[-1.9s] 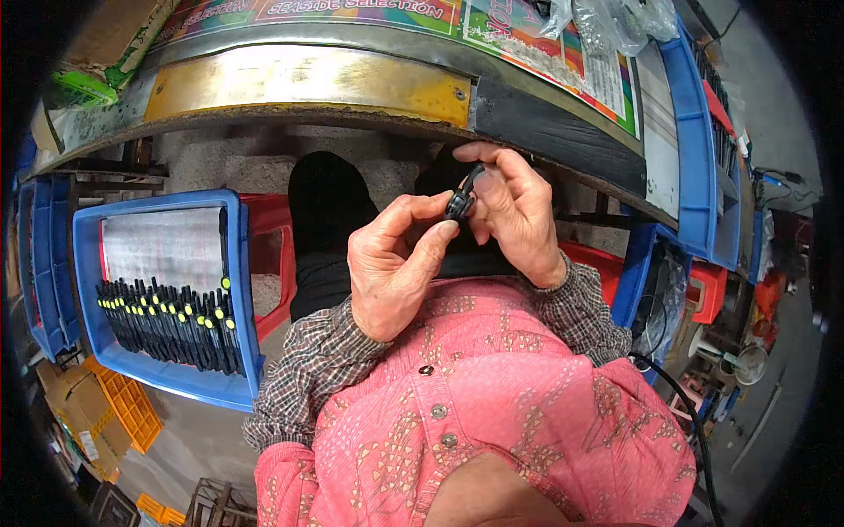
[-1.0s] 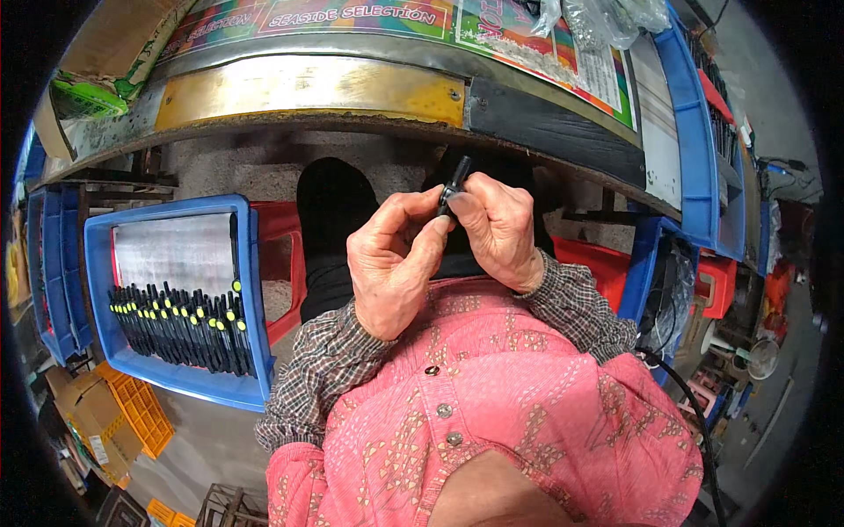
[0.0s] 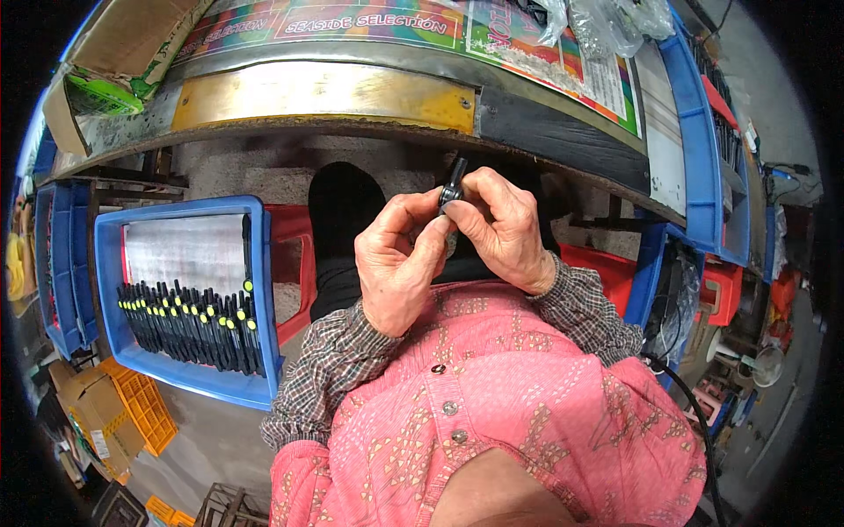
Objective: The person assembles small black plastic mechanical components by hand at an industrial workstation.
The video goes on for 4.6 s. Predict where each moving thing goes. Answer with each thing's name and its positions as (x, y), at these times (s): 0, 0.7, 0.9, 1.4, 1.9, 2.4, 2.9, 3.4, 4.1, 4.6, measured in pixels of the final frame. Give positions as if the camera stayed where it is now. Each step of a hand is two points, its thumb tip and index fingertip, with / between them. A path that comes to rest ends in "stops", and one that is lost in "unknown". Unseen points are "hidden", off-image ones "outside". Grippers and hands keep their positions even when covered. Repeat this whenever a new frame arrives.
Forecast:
black plastic compass with yellow-green hub: (450, 195) (462, 198) (450, 196) (465, 201) (461, 197) (450, 201) (385, 230) (233, 313) (254, 324) (249, 328)
left hand: (445, 221)/(446, 196) (455, 227)/(457, 200) (445, 222)/(445, 195) (454, 225)/(456, 203) (448, 227)/(449, 203) (438, 231)/(439, 207) (384, 254)/(373, 226) (236, 326)/(228, 316) (265, 340)/(253, 331) (230, 313)/(220, 307)
right hand: (443, 209)/(465, 195) (453, 201)/(475, 204) (441, 208)/(464, 197) (463, 201)/(476, 199) (466, 187)/(476, 199) (453, 198)/(464, 201) (430, 209)/(442, 207) (424, 217)/(440, 216) (415, 230)/(432, 225) (429, 223)/(447, 215)

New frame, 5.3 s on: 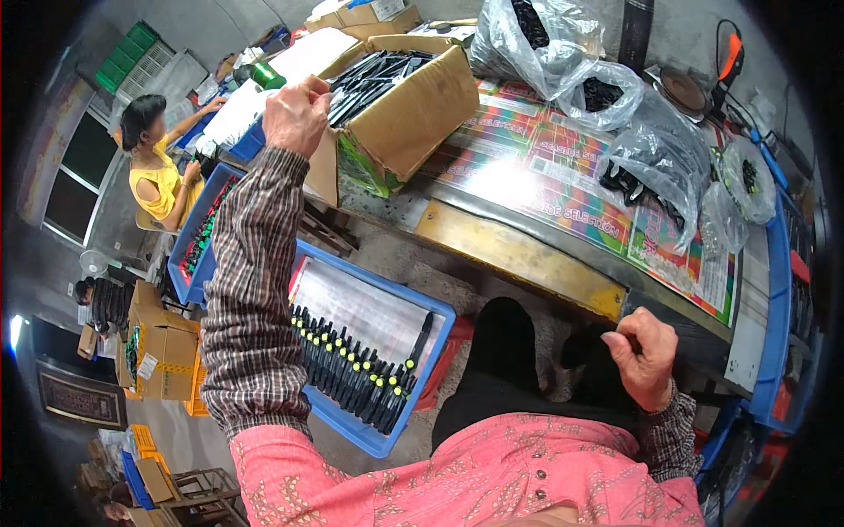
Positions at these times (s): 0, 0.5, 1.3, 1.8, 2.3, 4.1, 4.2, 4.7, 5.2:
bunch of black plastic legs: hidden hidden hidden hidden hidden (470, 74) (493, 91) (533, 159) (545, 133)
left hand: (328, 94)/(321, 88) (371, 69)/(355, 61) (379, 73)/(362, 67) (378, 75)/(362, 64) (372, 74)/(356, 61) (490, 61)/(487, 67) (507, 82)/(504, 87) (550, 152)/(550, 157) (562, 149)/(545, 152)
right hand: (602, 338)/(620, 337) (600, 322)/(620, 323) (600, 335)/(620, 329) (599, 338)/(623, 328) (600, 339)/(623, 329) (599, 325)/(617, 322) (598, 324)/(616, 320) (570, 177)/(583, 146) (523, 130)/(539, 129)

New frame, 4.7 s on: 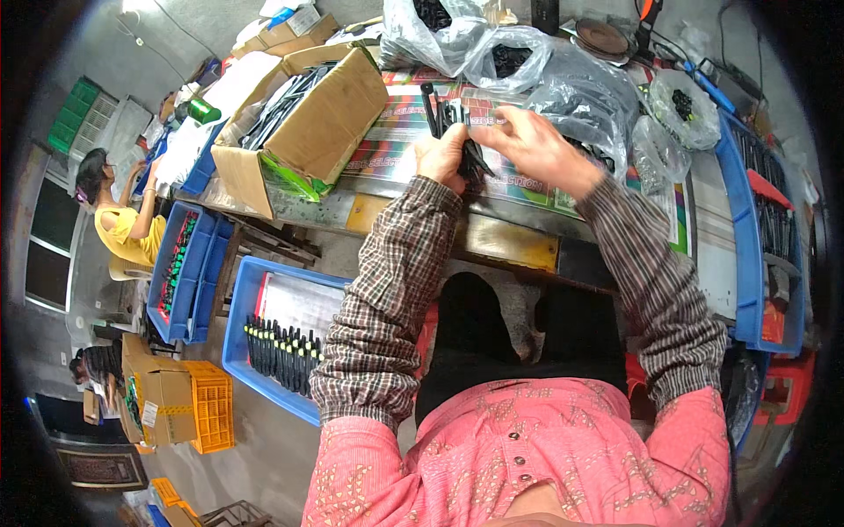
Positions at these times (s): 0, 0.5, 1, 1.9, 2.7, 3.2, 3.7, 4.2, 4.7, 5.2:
bunch of black plastic legs: (455, 136) (467, 109) (463, 119) (477, 136) (470, 123) (478, 130) (474, 122) stops
left hand: (465, 126)/(467, 130) (481, 120)/(468, 126) (481, 126)/(472, 123) (472, 132)/(468, 131) (474, 128)/(463, 124) (466, 138)/(459, 129) (451, 166)/(459, 146) (459, 166)/(467, 154) (468, 167)/(467, 156) (469, 150)/(469, 141)
right hand: (478, 144)/(493, 113) (439, 111)/(459, 107) (434, 107)/(453, 109) (442, 122)/(452, 108) (443, 109)/(444, 94) (472, 118)/(468, 97) (587, 142)/(591, 134) (570, 142)/(563, 137) (574, 150)/(575, 144) (576, 186)/(581, 173)

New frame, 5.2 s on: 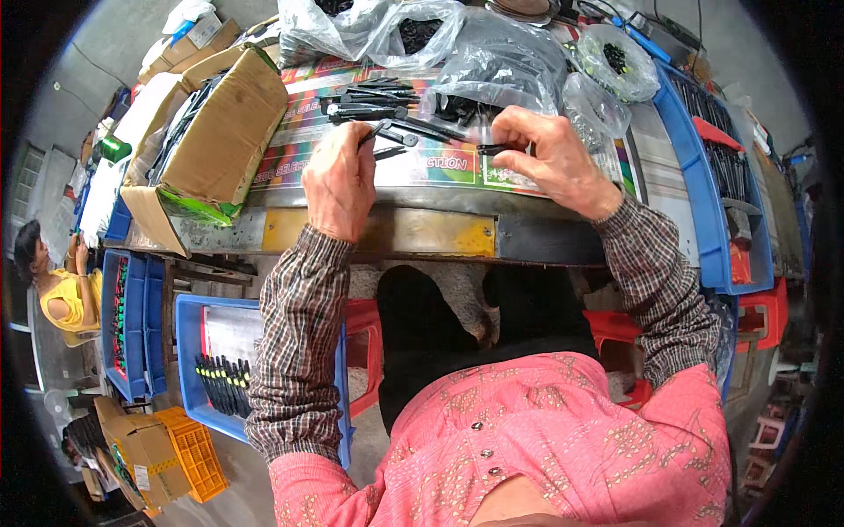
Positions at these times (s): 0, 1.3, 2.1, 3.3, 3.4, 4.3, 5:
black plastic leg with round hinge: (368, 137) (473, 288) (488, 324) (483, 337) stops
small black plastic end piece: (493, 149) (502, 293) (516, 298) (507, 327) (506, 327) (500, 331) (499, 324)
left hand: (368, 140)/(367, 131) (476, 293)/(472, 279) (488, 331)/(486, 315) (480, 343)/(481, 331) stops
right hand: (498, 159)/(502, 143) (495, 300)/(493, 283) (519, 307)/(515, 291) (509, 333)/(505, 320) (509, 333)/(505, 321) (509, 339)/(502, 324) (498, 331)/(495, 319)

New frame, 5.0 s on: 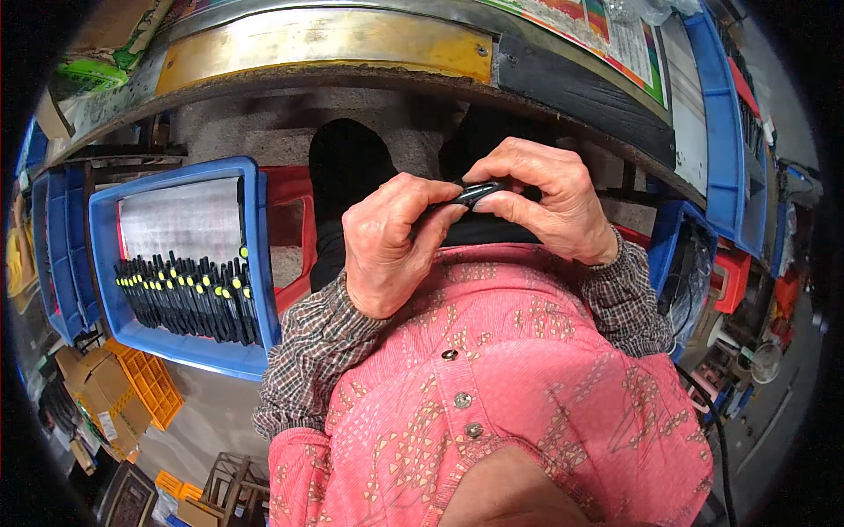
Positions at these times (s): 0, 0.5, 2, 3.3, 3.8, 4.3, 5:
black plastic leg with round hinge: (454, 199) (452, 205) outside outside stops
small black plastic end piece: (483, 190) (477, 196) outside outside stops
black plastic leg with round hinge: outside outside outside outside outside (496, 72) (464, 107)
small black plastic end piece: hidden hidden hidden outside outside (523, 90) (501, 135)
left hand: (455, 210)/(453, 193) (453, 215)/(449, 199) outside outside outside (488, 88)/(489, 83) (472, 124)/(466, 108)
right hand: (480, 200)/(478, 182) (477, 211)/(472, 187) (560, 4)/outside outside outside (531, 109)/(522, 77) (499, 152)/(492, 128)

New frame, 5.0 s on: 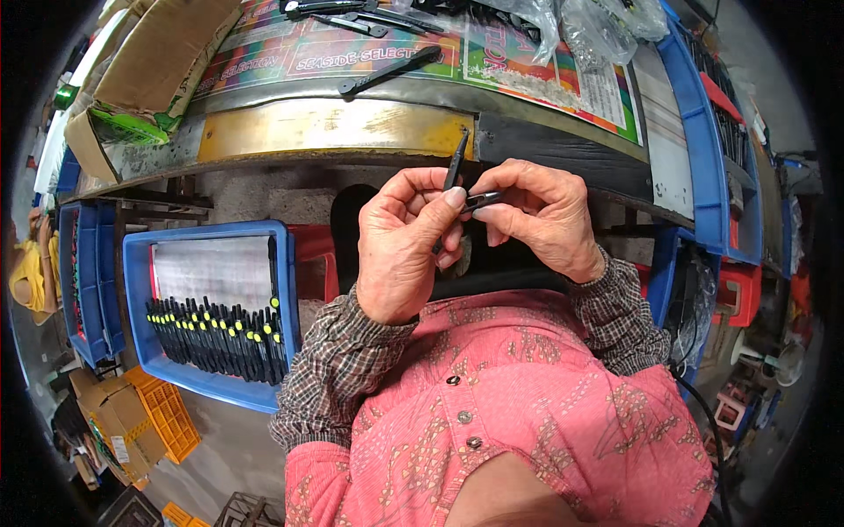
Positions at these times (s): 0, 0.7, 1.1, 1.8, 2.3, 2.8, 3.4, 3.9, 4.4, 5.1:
black plastic leg with round hinge: (450, 182) (451, 206) (464, 233) (468, 239) (469, 244) (471, 247) (473, 251) stops
small black plastic end piece: (483, 200) (502, 208) (499, 218) (494, 231) (490, 239) (491, 243) (491, 247) (490, 244) (489, 246) (484, 249)
left hand: (457, 194)/(454, 181) (454, 214)/(452, 205) (459, 243)/(457, 229) (458, 250)/(463, 239) (455, 261)/(465, 244) stops
right hand: (483, 214)/(476, 195) (510, 215)/(501, 194) (505, 228)/(500, 202) (498, 239)/(491, 221) (497, 243)/(488, 228) (498, 251)/(493, 233) (501, 253)/(494, 236) (499, 248)/(490, 236) (499, 250)/(490, 239) (491, 255)/(489, 240)

